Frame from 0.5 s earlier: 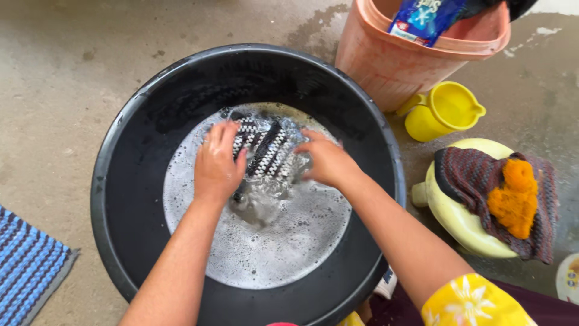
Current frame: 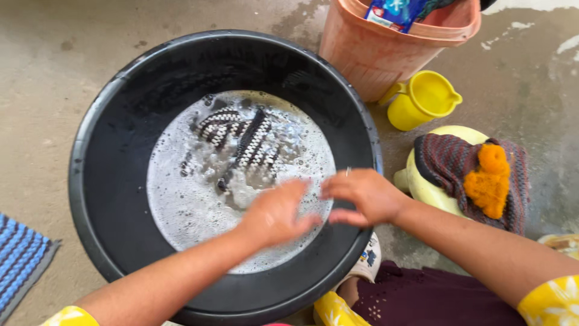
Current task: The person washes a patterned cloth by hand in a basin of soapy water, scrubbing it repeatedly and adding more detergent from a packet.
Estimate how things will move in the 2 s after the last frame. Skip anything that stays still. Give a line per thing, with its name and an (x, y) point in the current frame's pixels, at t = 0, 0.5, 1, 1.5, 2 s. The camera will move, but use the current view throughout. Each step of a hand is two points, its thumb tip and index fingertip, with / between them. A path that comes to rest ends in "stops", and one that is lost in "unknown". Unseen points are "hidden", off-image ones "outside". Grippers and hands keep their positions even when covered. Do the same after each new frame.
large black plastic basin: (226, 178) (234, 178) (237, 175) (233, 158) (225, 116)
black and white patterned cloth: (246, 140) (246, 140) (246, 140) (241, 133) (233, 94)
left hand: (319, 218)/(307, 180) (181, 313)/(204, 254) (106, 267)/(107, 253) (103, 245)/(116, 222) (104, 181)/(106, 155)
right hand: (331, 221)/(323, 197) (362, 235)/(358, 226) (369, 216)/(372, 209) (372, 189)/(369, 180) (366, 131)/(344, 118)

